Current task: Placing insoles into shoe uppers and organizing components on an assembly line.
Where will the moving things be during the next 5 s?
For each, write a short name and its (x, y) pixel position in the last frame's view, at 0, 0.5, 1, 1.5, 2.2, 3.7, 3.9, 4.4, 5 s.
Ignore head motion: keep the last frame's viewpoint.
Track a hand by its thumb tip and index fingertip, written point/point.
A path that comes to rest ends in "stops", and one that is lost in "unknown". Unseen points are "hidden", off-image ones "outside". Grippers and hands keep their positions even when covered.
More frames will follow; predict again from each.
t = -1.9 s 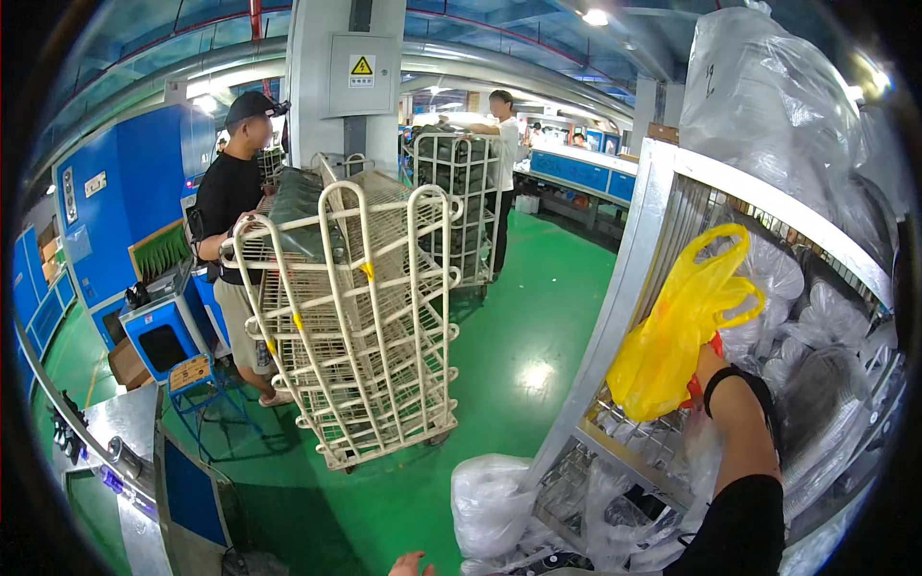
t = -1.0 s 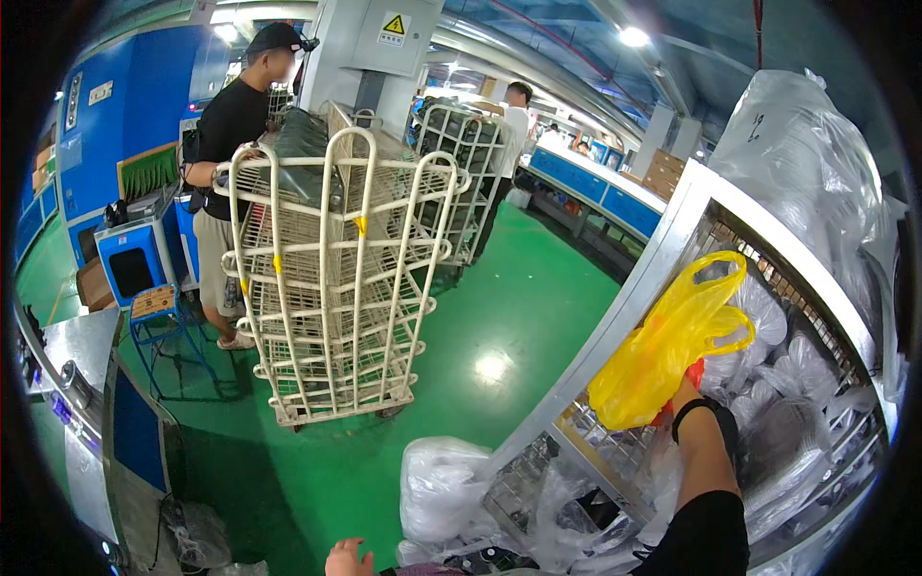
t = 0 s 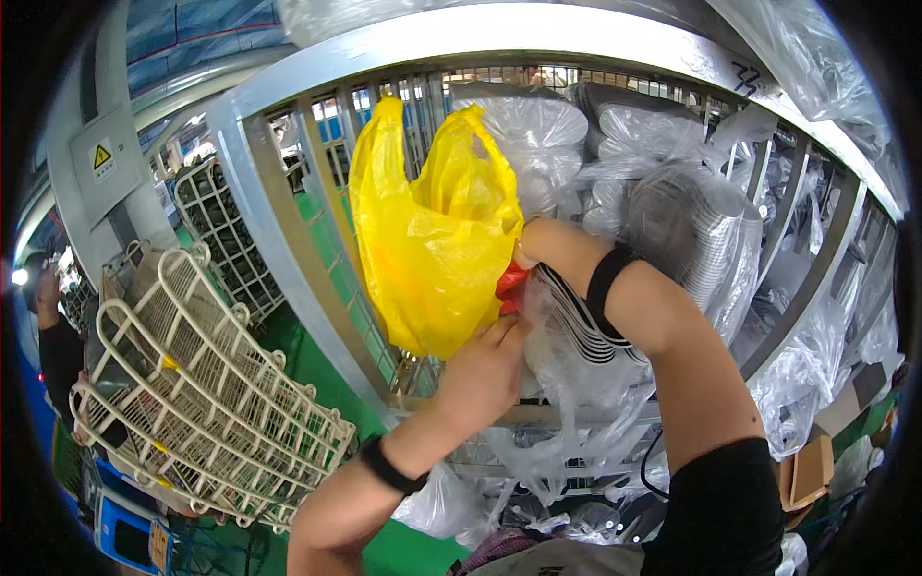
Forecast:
yellow plastic bag: (435, 248) (396, 241) (394, 259) (393, 251) (395, 255) (397, 258) (389, 258) (427, 257) (427, 257)
red plastic bag: (511, 285) (491, 259) (486, 275) (483, 266) (482, 255) (482, 252) (476, 240) (508, 255) (499, 263)
white tissue: hidden hidden hidden hidden hidden (477, 232) (482, 197) (531, 186) (604, 247)
left hand: (510, 359)/(520, 324) (473, 294)/(468, 267) (469, 326)/(463, 322) (470, 280)/(473, 280) (475, 277)/(466, 288) (450, 293)/(459, 293) (497, 286)/(469, 261) (503, 263)/(490, 240) (506, 273)/(496, 231)
right hand: (522, 253)/(513, 244) (526, 243)/(528, 244) (447, 258)/(440, 247) (495, 252)/(492, 253) (461, 243)/(458, 238) (463, 216)/(475, 223) (476, 149)/(478, 167) (528, 138)/(525, 139) (581, 179)/(568, 176)

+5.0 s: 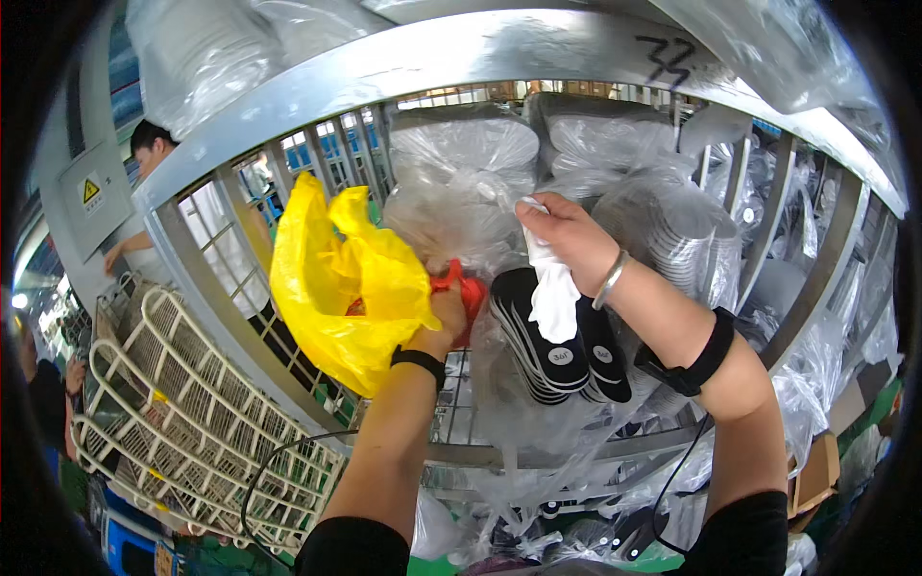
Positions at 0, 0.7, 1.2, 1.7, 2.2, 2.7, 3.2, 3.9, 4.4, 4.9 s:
white tissue: (552, 285) (338, 520) hidden hidden hidden hidden hidden hidden hidden hidden
left hand: (469, 305)/(456, 262) (275, 506)/(329, 493) unknown
right hand: (520, 212)/(511, 207) (329, 496)/(309, 491) unknown

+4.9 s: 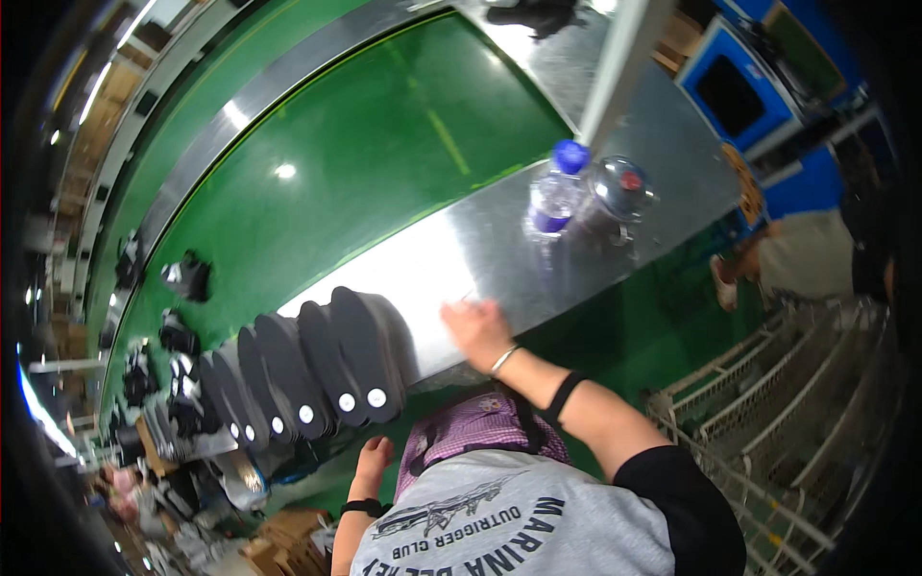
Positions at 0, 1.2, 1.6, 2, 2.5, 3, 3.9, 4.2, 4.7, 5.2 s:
white tissue: (464, 304) (667, 171) hidden hidden hidden hidden hidden hidden hidden hidden
black and grey sneaker: (187, 276) (187, 276) (187, 276) (187, 276) (187, 276) (187, 276) (187, 276) (187, 276) (187, 276) (153, 320)
left hand: (384, 439)/(384, 437) (381, 444)/(381, 442) (381, 459)/(382, 457) (387, 458)/(387, 456) (387, 462)/(386, 460) (385, 449)/(387, 448) (384, 555)/(387, 556) (343, 533)/(349, 530) (212, 444)/(207, 437) (214, 429)/(208, 421)
right hand: (458, 320)/(452, 304) (668, 168)/(666, 160) (610, 157)/(611, 155) (620, 158)/(616, 167) (627, 135)/(621, 140) (672, 240)/(668, 245) (270, 511)/(276, 502) (194, 416)/(194, 405) (195, 264)/(198, 245) (175, 303)/(179, 289)

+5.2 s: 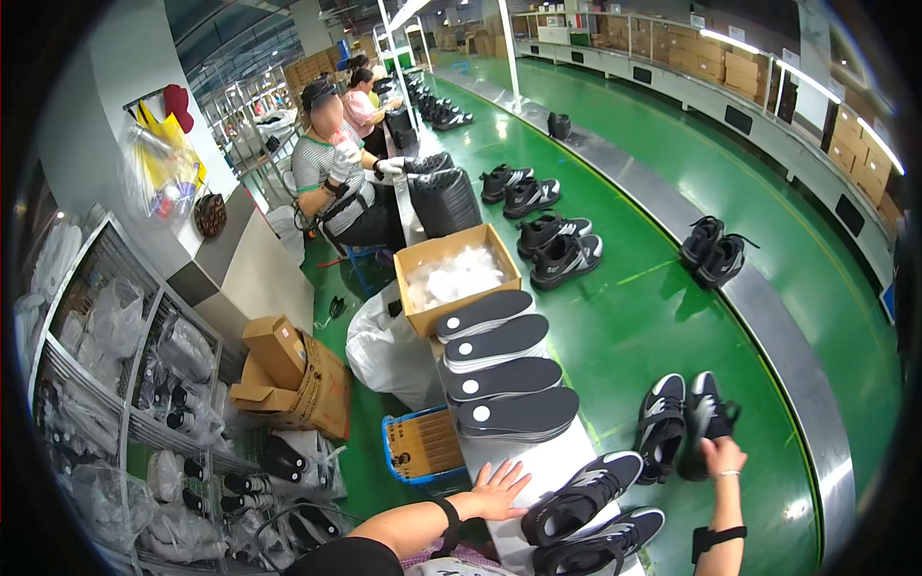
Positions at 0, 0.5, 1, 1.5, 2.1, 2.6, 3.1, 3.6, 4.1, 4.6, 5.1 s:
black and grey sneaker: (706, 423) (730, 432) (686, 570) outside stops
black and grey sneaker: (661, 426) (696, 428) (651, 550) (589, 556) (601, 549) stops
black and grey sneaker: (581, 495) (583, 491) (576, 475) (574, 463) stops
black and grey sneaker: (602, 544) (609, 539) (596, 520) (575, 514) (580, 511) (567, 522) (564, 521) (564, 521) (563, 514) (573, 523) (573, 523)
left hand: (525, 509)/(529, 477) (570, 562)/(586, 536) (559, 521)/(566, 509) (526, 479)/(545, 448) (543, 493)/(580, 463) (579, 519)/(592, 508) (593, 513)/(597, 507) (593, 513)/(606, 505) (592, 519)/(608, 504) (520, 372)/(533, 367) (539, 492)/(576, 468)
right hand: (706, 444)/(718, 447) (705, 453)/(712, 452) outside outside (558, 531)/(577, 524) (571, 530)/(592, 523) (582, 530)/(591, 528) (576, 529)/(585, 526) (547, 545)/(549, 548) (555, 554)/(566, 549) outside

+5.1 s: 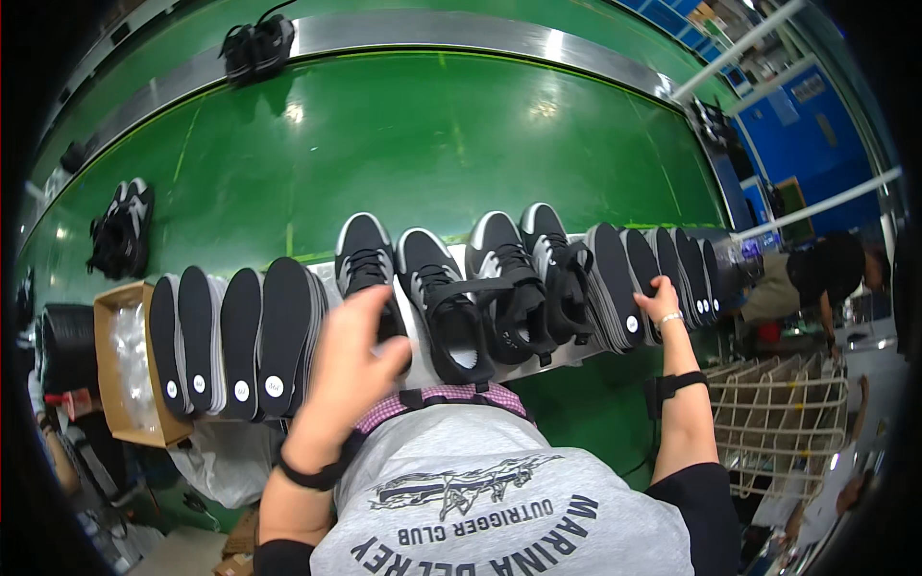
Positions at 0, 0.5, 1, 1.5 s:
black insole with grey underside: (644, 281) (643, 268) (453, 354) (463, 365)
left hand: (389, 343)/(367, 289) (444, 300)/(431, 287) (439, 287)/(423, 280) (445, 287)/(427, 284)
right hand: (636, 295)/(652, 281) (646, 278)/(643, 280) (457, 366)/(464, 365) (451, 344)/(456, 337)

